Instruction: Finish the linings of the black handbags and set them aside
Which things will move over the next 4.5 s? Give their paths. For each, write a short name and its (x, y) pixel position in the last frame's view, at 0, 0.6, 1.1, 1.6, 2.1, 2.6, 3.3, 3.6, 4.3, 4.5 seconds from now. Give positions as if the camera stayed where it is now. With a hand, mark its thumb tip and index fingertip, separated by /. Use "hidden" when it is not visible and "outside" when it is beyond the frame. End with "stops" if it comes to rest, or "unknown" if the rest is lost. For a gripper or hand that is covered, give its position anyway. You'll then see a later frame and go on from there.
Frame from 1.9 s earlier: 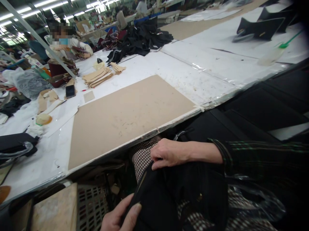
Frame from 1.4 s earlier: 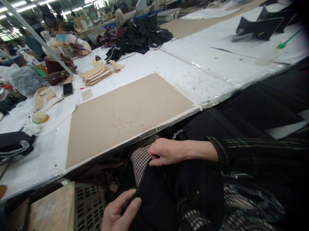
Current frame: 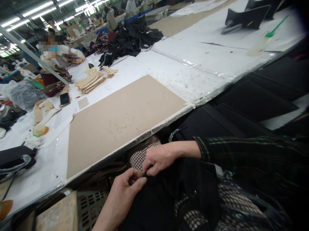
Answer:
black handbag with gold hardware: (171, 191) (175, 180) (176, 183) (175, 185) (174, 185) (175, 184) (177, 182) (195, 187) (179, 180) (180, 180)
left hand: (144, 180)/(143, 183) (154, 169)/(148, 166) (158, 173)/(155, 169) (157, 173)/(155, 168) (156, 174)/(152, 169) (157, 171)/(158, 165) (162, 163)/(160, 162) (164, 184)/(163, 187) (155, 171)/(157, 169) (155, 171)/(159, 171)
right hand: (151, 174)/(149, 179) (174, 166)/(158, 153) (158, 167)/(150, 162) (158, 171)/(157, 165) (158, 163)/(161, 163) (158, 162)/(160, 161) (195, 171)/(181, 154) (214, 168)/(189, 157) (185, 155)/(175, 154) (183, 157)/(175, 155)

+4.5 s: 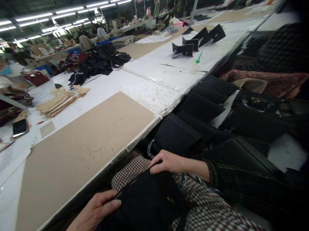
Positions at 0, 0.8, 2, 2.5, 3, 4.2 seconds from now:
black handbag with gold hardware: (151, 200) (147, 210) (144, 217) (145, 214) (146, 206) (149, 211)
left hand: (124, 199)/(130, 197) (122, 201)/(124, 205) (122, 211)/(123, 201) (124, 191)/(123, 200) (126, 191)/(130, 183) (126, 194)/(131, 196)
right hand: (152, 173)/(148, 171) (136, 192)/(127, 183) (128, 188)/(129, 186) (129, 186)/(128, 178) (137, 185)/(135, 181) (136, 193)/(135, 193)

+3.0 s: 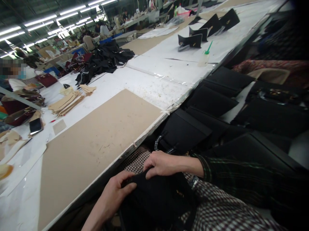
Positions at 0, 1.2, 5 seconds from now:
left hand: (137, 184)/(140, 177) (137, 187)/(142, 189) unknown
right hand: (147, 179)/(144, 175) (146, 186)/(145, 187) unknown

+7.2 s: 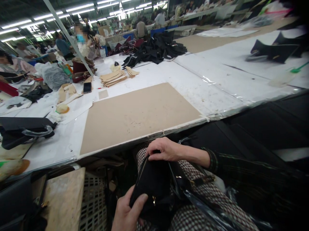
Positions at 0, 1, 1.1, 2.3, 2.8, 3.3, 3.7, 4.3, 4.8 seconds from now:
black handbag with gold hardware: (157, 186) (159, 189) (159, 189) (156, 194) (161, 182) (173, 174) (183, 164) (193, 156) (192, 153)
left hand: (146, 194)/(145, 188) (143, 171)/(144, 168) (144, 169)/(146, 166) (145, 167)/(144, 164) (154, 164)/(154, 161) (149, 174)/(155, 169) (165, 157)/(168, 147) (177, 137)/(174, 140) (174, 135)/(172, 139)
right hand: (150, 159)/(149, 157) (149, 159)/(150, 159) (149, 159)/(150, 159) (147, 164)/(146, 160) (182, 213)/(168, 168) (212, 176)/(190, 145) (205, 163)/(188, 151) (210, 152)/(197, 146) (209, 148)/(199, 148)

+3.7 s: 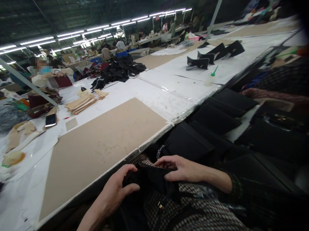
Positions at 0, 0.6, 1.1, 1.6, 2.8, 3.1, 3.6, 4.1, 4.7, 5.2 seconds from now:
black handbag with gold hardware: (152, 187) (162, 171) (161, 168) (161, 168) (162, 176) (162, 177) (163, 178) (165, 180) (170, 186) (171, 186)
left hand: (135, 186)/(137, 171) (146, 154)/(144, 159) (145, 152)/(143, 157) (146, 152)/(144, 157) (147, 156)/(146, 161) (146, 157)/(145, 161) (148, 157)/(147, 162) (148, 157)/(147, 163) (151, 164)/(141, 171) (152, 170)/(151, 166)
right hand: (168, 179)/(155, 168) (172, 163)/(164, 157) (171, 158)/(166, 159) (171, 159)/(170, 160) (164, 165)/(170, 171) (162, 166)/(167, 168) (163, 166)/(165, 169) (156, 166)/(161, 169) (157, 170)/(153, 171) (157, 170)/(150, 169)

